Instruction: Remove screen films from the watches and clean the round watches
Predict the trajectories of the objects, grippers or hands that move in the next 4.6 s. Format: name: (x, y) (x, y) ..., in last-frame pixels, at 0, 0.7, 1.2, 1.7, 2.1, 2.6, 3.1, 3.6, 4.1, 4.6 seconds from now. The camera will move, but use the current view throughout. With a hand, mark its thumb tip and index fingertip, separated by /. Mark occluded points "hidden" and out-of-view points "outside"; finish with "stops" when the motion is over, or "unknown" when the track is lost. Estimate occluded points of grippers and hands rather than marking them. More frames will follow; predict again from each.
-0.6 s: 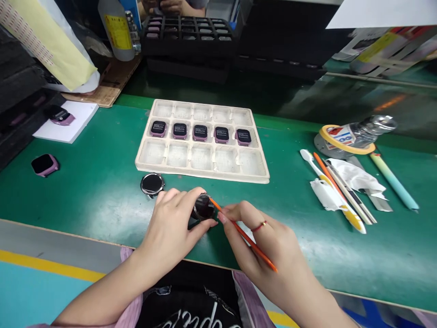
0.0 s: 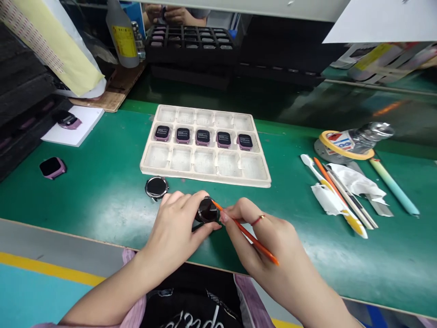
orange pointed stick: (245, 232) (258, 250) (236, 234) (261, 232) (241, 227) (262, 231) (249, 240) (243, 237) (240, 238) (246, 247)
left hand: (215, 222)/(209, 200) (211, 221)/(208, 194) (205, 217)/(208, 195) (213, 221)/(209, 195) (206, 218)/(209, 192) (214, 223)/(210, 190) (207, 219)/(208, 190) stops
right hand: (233, 221)/(231, 234) (233, 231)/(243, 252) (215, 221)/(215, 234) (234, 216)/(237, 229) (219, 218)/(221, 233) (235, 217)/(243, 234) (223, 228)/(229, 246) (221, 228)/(227, 245) (219, 228)/(226, 247) (217, 228)/(222, 244)

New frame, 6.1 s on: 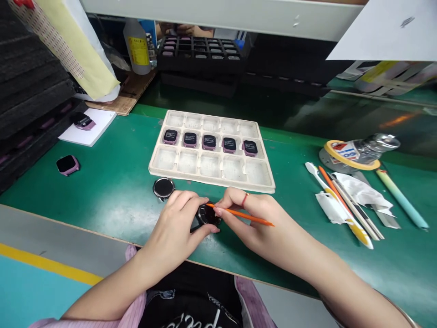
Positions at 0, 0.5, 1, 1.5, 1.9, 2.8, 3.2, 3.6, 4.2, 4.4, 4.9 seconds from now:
round black smartwatch: (208, 214) (207, 212) (205, 213) (204, 213) (205, 213) (202, 211) (201, 212) (200, 212) (197, 213) stops
orange pointed stick: (240, 214) (241, 212) (243, 210) (239, 207) (244, 211) (238, 204) (225, 206) (227, 206) (223, 213) (233, 203) (216, 205)
left hand: (215, 224)/(211, 203) (216, 221)/(212, 190) (211, 222)/(206, 182) (210, 223)/(206, 182) (219, 224)/(206, 183) (206, 220)/(203, 186) (204, 220)/(203, 187) (206, 220)/(203, 187) (207, 224)/(205, 187) (209, 222)/(202, 189) (202, 222)/(200, 188)
right hand: (224, 209)/(225, 219) (221, 208)/(225, 218) (222, 208)/(230, 216) (219, 204)/(228, 212) (221, 208)/(229, 216) (215, 205)/(223, 211) (208, 205)/(215, 212) (207, 207)/(213, 213) (206, 210)/(209, 217) (212, 204)/(215, 210) (204, 204)/(208, 211)

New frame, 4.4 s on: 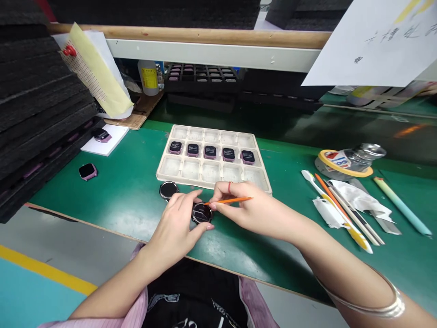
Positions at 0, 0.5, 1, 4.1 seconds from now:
round black smartwatch: (201, 213) (199, 214) (198, 213) (207, 220)
orange pointed stick: (229, 201) (214, 203) (227, 212) (293, 201)
left hand: (210, 223)/(203, 192) (204, 222)/(202, 192) (204, 224)/(200, 190) (207, 233)/(215, 210)

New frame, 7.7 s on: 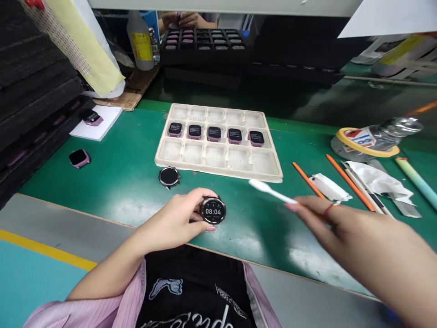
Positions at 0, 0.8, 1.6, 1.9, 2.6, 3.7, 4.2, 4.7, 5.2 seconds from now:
round black smartwatch: (213, 210) (211, 195) (210, 195) (217, 192) (226, 203) (228, 214) (232, 216) (234, 211) (230, 209)
round black smartwatch: (169, 176) (167, 177) (180, 191) (177, 189) (174, 184) stops
white and yellow toothbrush: (295, 202) (326, 171) (293, 172) stops
left hand: (212, 226)/(219, 205) (179, 184)/(170, 166) (183, 197)/(182, 175) (185, 188)/(188, 171) (232, 202)/(228, 197) (233, 233)/(230, 180) (227, 230)/(240, 184) (244, 255)/(220, 168) (251, 235)/(234, 192)
right hand: (288, 211)/(288, 211) (328, 185)/(319, 158) (209, 205)/(199, 183) (212, 205)/(212, 169) (225, 217)/(249, 159) (267, 185)/(214, 172) (247, 234)/(211, 177) (229, 244)/(225, 168) (225, 233)/(236, 189)

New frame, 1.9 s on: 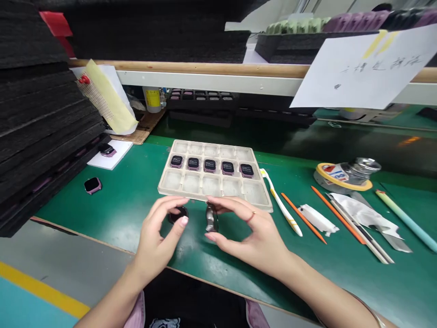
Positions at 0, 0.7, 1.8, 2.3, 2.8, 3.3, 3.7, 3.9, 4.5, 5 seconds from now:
round black smartwatch: (212, 220) (218, 230) (219, 239) (222, 241) (224, 237) (221, 235) (222, 240) (223, 242) (226, 235) (225, 236)
left hand: (185, 215)/(187, 199) (222, 229)/(222, 225) (225, 258)/(218, 210) (220, 256)/(225, 214) (236, 281)/(212, 199) (239, 260)/(225, 220) (230, 256)/(229, 217) (224, 253)/(233, 218) (190, 222)/(191, 201) (184, 219)/(177, 204)
right hand: (208, 231)/(207, 200) (218, 242)/(230, 195) (244, 216)/(208, 202) (231, 255)/(206, 206) (219, 267)/(216, 200) (218, 258)/(220, 217) (244, 228)/(224, 193) (239, 234)/(212, 204) (223, 263)/(224, 194) (221, 262)/(225, 197)

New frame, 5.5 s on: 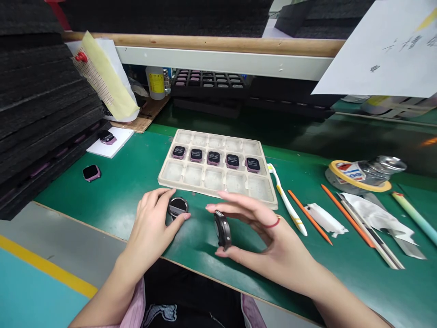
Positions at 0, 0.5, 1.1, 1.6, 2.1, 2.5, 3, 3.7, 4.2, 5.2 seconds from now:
round black smartwatch: (223, 231) (231, 211) stops
round black smartwatch: (178, 208) (192, 221) (213, 232) (205, 229) (204, 232) (206, 233) (201, 231) (203, 229) (200, 230) (198, 230)
orange pointed stick: (310, 217) (310, 217) (310, 217) (310, 217) (310, 217) (310, 217) (310, 206) outside (232, 238) (212, 225)
left hand: (185, 210)/(178, 191) (202, 224)/(197, 208) (207, 204)/(226, 238) (199, 202)/(226, 217) (199, 204)/(229, 219) (199, 206)/(226, 217) (201, 239)/(207, 215) (201, 239)/(201, 215) (202, 244)/(202, 207) (202, 243)/(199, 212)
right hand: (220, 244)/(219, 195) (214, 242)/(207, 202) (211, 246)/(210, 212) (226, 225)/(218, 210) (242, 210)/(230, 199) (289, 179)/(282, 173) (312, 210)/(313, 215) (421, 158)/(429, 164) (222, 234)/(222, 244) (204, 227)/(207, 237)

